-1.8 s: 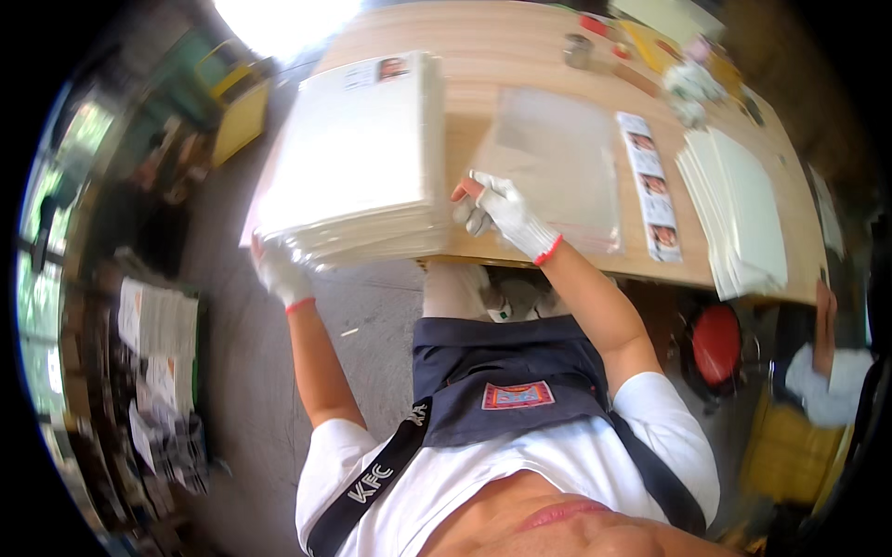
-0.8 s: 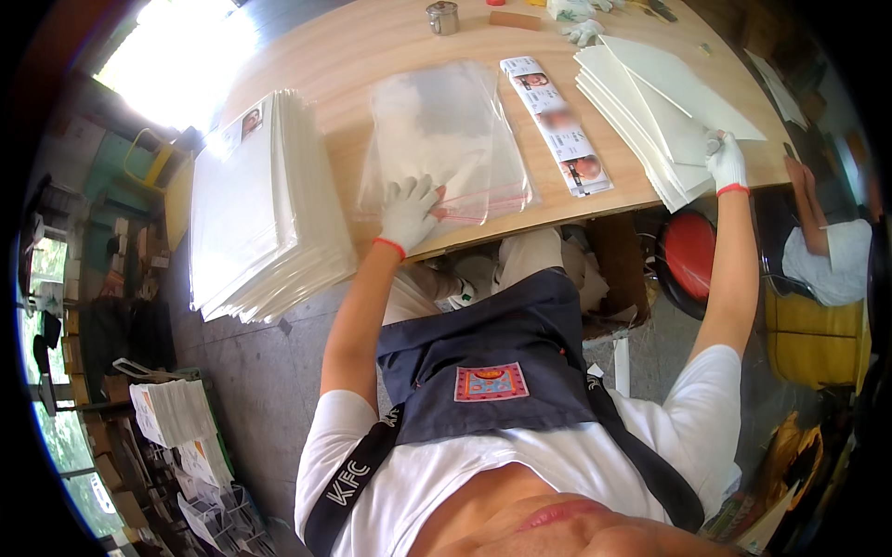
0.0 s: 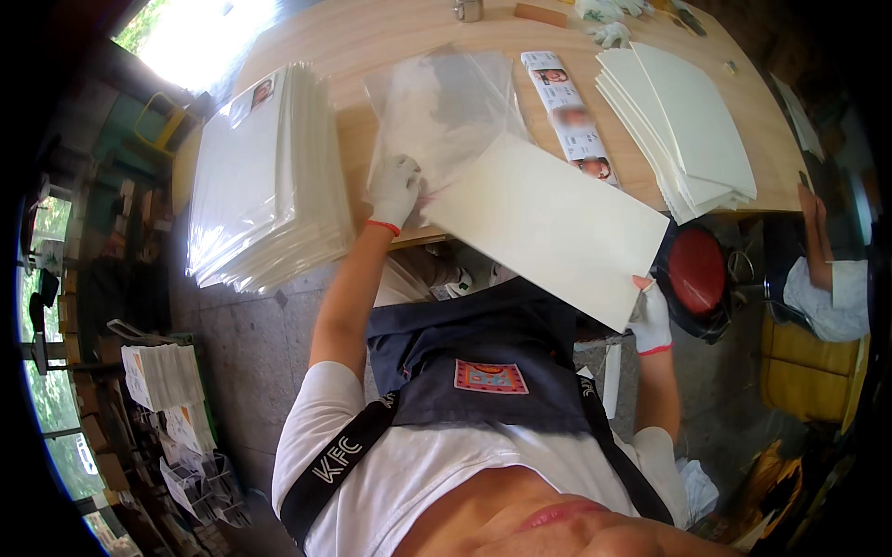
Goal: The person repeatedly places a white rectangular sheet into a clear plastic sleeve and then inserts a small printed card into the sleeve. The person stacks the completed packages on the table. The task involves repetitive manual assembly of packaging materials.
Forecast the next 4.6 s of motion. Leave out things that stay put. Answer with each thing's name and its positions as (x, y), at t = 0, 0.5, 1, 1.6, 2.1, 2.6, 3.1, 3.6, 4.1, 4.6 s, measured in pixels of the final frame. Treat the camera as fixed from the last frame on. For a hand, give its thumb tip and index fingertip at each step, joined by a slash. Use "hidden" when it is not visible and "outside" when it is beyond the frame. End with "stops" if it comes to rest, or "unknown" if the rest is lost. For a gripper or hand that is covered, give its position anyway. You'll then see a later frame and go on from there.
white rectangular sheet: (551, 230) (531, 214) (511, 224) (446, 157) (455, 155) (456, 166) (455, 165) (455, 162) (460, 194) (460, 185)
clear plastic sleeve: (443, 125) (440, 123) (441, 125) (447, 161) (458, 162) (457, 172) (455, 170) (455, 165) (460, 194) (459, 185)
left hand: (408, 179)/(415, 169) (424, 191)/(423, 164) (497, 212)/(496, 198) (470, 265)/(479, 260) (426, 266)/(435, 266) (404, 270)/(404, 264) (422, 266)/(418, 264) (423, 264)/(417, 262) (405, 267)/(406, 276) (457, 251)/(457, 233)
right hand: (634, 278)/(619, 258) (597, 281)/(586, 264) (564, 298)/(551, 292) (485, 246)/(476, 244) (440, 272)/(444, 261) (633, 296)/(634, 294) (589, 245)/(587, 260) (564, 232)/(562, 220) (541, 233)/(550, 242) (554, 218)/(562, 222)

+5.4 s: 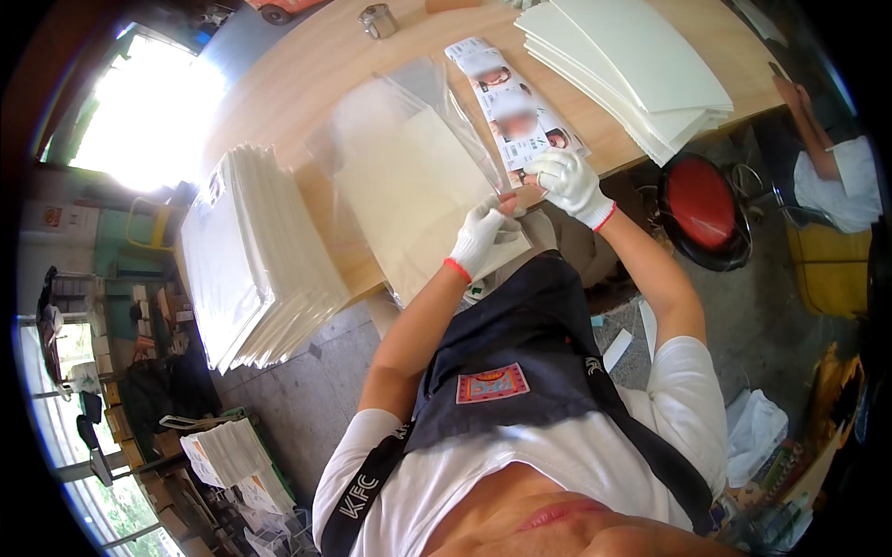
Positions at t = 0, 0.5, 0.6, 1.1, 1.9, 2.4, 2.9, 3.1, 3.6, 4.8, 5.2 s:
white rectangular sheet: (422, 202) (422, 202) (422, 202) (422, 202) (422, 202) (422, 202) (428, 207) (425, 207) (218, 250) (227, 265) (227, 265)
clear plastic sleeve: (422, 202) (422, 202) (422, 202) (422, 202) (422, 202) (422, 202) (428, 207) (425, 207) (218, 250) (227, 265) (227, 265)
small printed portrait label: (541, 146) (541, 145) (541, 144) (534, 99) (412, 142) (420, 147) (407, 149) (405, 148) hidden (208, 199) (208, 199)
left hand: (508, 208)/(508, 201) (517, 188)/(521, 190) (518, 183)/(521, 185) (512, 176)/(515, 177) (432, 193)/(436, 183) (423, 168)/(401, 151) (407, 293)/(389, 285) (411, 300)/(405, 301) (206, 364)/(208, 354) (394, 294)/(394, 282) (398, 214)/(395, 200)
right hand: (538, 185)/(536, 176) (535, 192)/(533, 182) (531, 187)/(533, 180) (543, 88)/(542, 94) (449, 134)/(440, 124) (461, 143)/(451, 140) (535, 223)/(551, 217) (536, 237)/(537, 244) (332, 236)/(342, 252) (682, 87)/(674, 90) (685, 88)/(679, 86)

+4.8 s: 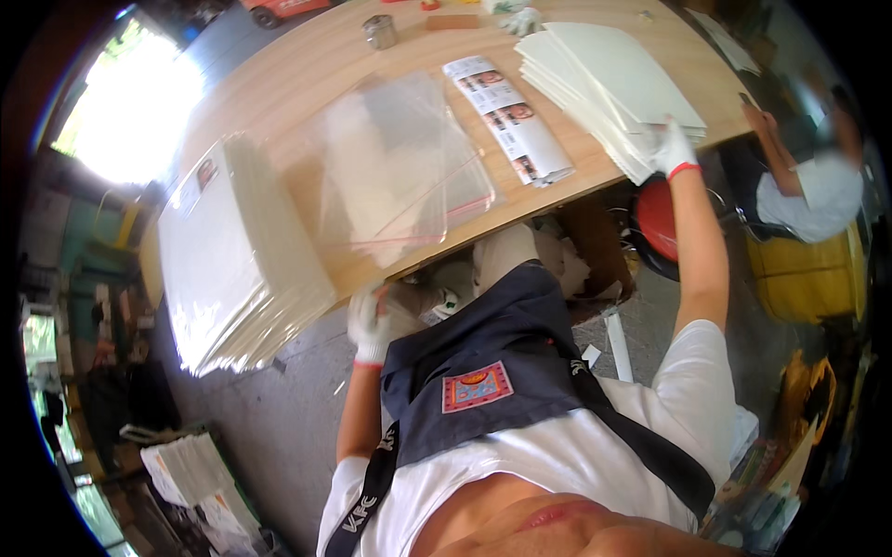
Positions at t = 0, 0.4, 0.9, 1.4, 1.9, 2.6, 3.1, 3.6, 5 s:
white rectangular sheet: (627, 77) (631, 72) (516, 229) (504, 211) (493, 221) (412, 182) (414, 184) (416, 192) (406, 210)
clear plastic sleeve: (390, 164) (392, 157) (390, 152) (383, 146) (385, 156) (409, 188) (414, 190) (416, 198) (406, 210)
left hand: (383, 297)/(384, 285) (390, 218)/(389, 204) (378, 206)/(380, 197) (373, 209)/(380, 189) (448, 200)/(447, 190) (450, 280)/(457, 277) (413, 296)/(421, 295) (402, 311)/(403, 310) (473, 221)/(474, 216)
right hand: (665, 117)/(657, 120) (669, 118)/(663, 116) (616, 243)/(594, 231) (580, 258)/(565, 243) (562, 280)/(547, 272) (463, 254)/(451, 260) (428, 297)/(426, 289) (630, 236)/(628, 234) (541, 177)/(545, 157)

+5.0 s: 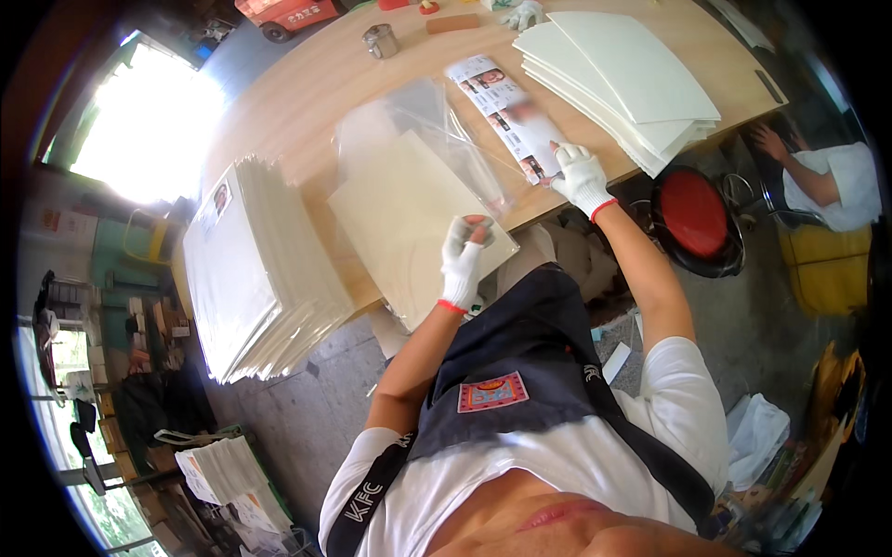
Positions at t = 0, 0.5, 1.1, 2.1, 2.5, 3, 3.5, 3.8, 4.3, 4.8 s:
white rectangular sheet: (415, 223) (415, 223) (415, 223) (415, 223) (415, 223) (415, 223) (415, 224) (423, 224) (275, 245) (228, 267)
clear plastic sleeve: (415, 223) (415, 223) (415, 223) (415, 223) (415, 223) (415, 223) (415, 224) (423, 224) (275, 245) (228, 267)
small printed portrait label: (519, 116) (536, 137) (540, 133) (520, 9) (394, 168) (414, 171) (401, 168) (400, 169) (248, 149) (218, 197)
small printed portrait label: (488, 81) (488, 81) hidden (455, 90) (468, 85) stops
long white label backing strip: (513, 118) (520, 121) (542, 168) (511, 117) (515, 106) stops
left hand: (480, 228)/(482, 222) (530, 205)/(531, 201) (531, 199)/(531, 197) (514, 155)/(510, 138) (411, 215)/(414, 204) (402, 190)/(391, 173) (394, 242)/(377, 222) (412, 321)/(405, 320) (242, 358)/(246, 352) (239, 380)/(227, 378)
right hand: (552, 176)/(554, 156) (560, 160)/(561, 155) (553, 199)/(551, 187) (513, 10)/(518, 9) (427, 152)/(419, 146) (446, 162)/(439, 159) (441, 199)/(445, 189) (530, 248)/(554, 245) (409, 237)/(410, 250) (339, 258)/(353, 278)

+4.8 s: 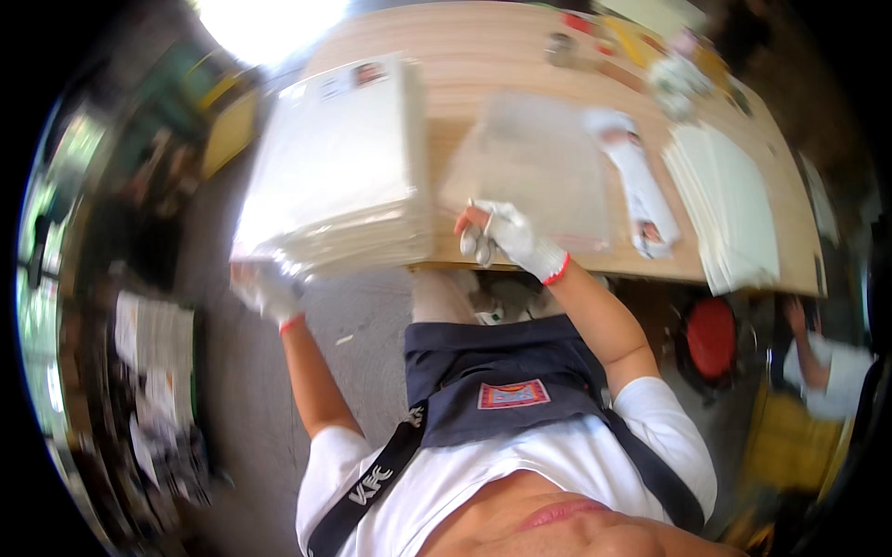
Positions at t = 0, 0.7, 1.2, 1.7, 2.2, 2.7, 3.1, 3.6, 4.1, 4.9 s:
white rectangular sheet: hidden (746, 204) (757, 190) (631, 292) (639, 261) (617, 296) (622, 274) (606, 273) (572, 253) (542, 188)
clear plastic sleeve: (537, 170) (537, 170) (540, 165) (536, 158) (534, 169) (535, 169) (539, 165) (547, 169) (545, 196) (543, 196)
left hand: (254, 268)/(239, 259) (445, 283)/(454, 274) (535, 222)/(535, 204) (520, 201)/(523, 195) (494, 202)/(510, 188) (491, 209)/(508, 196) (504, 216)/(523, 200) (543, 238)/(529, 214) (544, 295)/(544, 285) (488, 293)/(493, 291)
right hand: (470, 208)/(464, 233) (742, 249)/(731, 246) (764, 230)/(762, 228) (698, 326)/(679, 312) (667, 335)/(661, 317) (682, 347)/(667, 332) (667, 344)/(656, 329) (637, 340)/(623, 335) (579, 324)/(573, 322) (505, 297)/(510, 289)

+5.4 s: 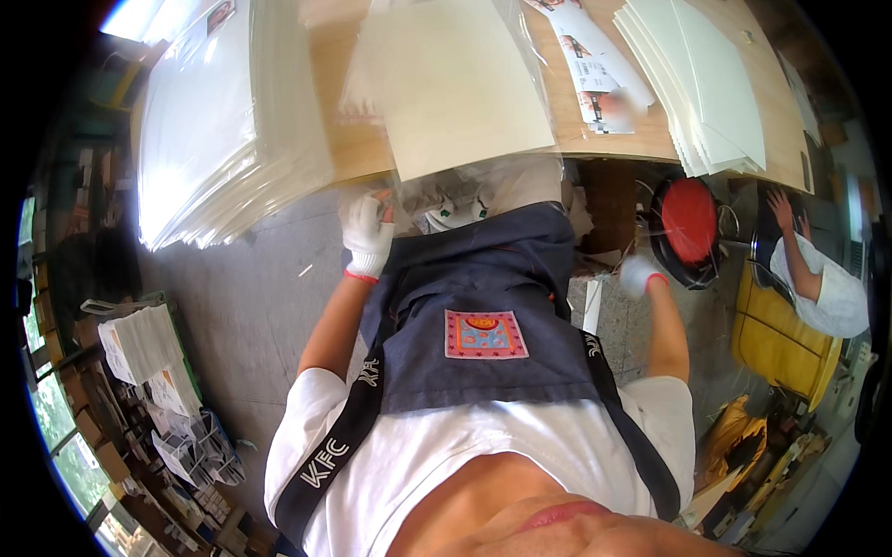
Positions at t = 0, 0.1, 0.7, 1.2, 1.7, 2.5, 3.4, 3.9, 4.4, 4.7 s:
white rectangular sheet: (457, 84) (450, 83) (433, 110) (432, 105) (427, 99) (433, 104) stops
clear plastic sleeve: (457, 92) (450, 90) (433, 110) (432, 105) (427, 99) (433, 104) stops
small printed portrait label: outside outside outside outside outside (605, 106) (778, 169) (487, 44) (435, 32) (441, 41)
long white label backing strip: (602, 46) (602, 46) (602, 46) (602, 46) (592, 28) (650, 162) (621, 188) (583, 178) hidden hidden
left hand: (391, 205)/(389, 197) (399, 200)/(399, 192) (378, 196)/(373, 204) (478, 186)/(486, 166) (523, 165)/(527, 141) (595, 151)/(591, 144) (592, 194)/(600, 180) (435, 121)/(439, 111) (429, 53)/(429, 43) (433, 58)/(420, 41)
right hand: (627, 264)/(632, 260) (599, 235)/(606, 224) (534, 158)/(544, 162) (605, 222)/(612, 218) (629, 92)/(628, 79) (628, 211)/(638, 193) (791, 169)/(786, 166) (533, 56)/(536, 53) (477, 37)/(472, 29) (481, 45)/(473, 39)

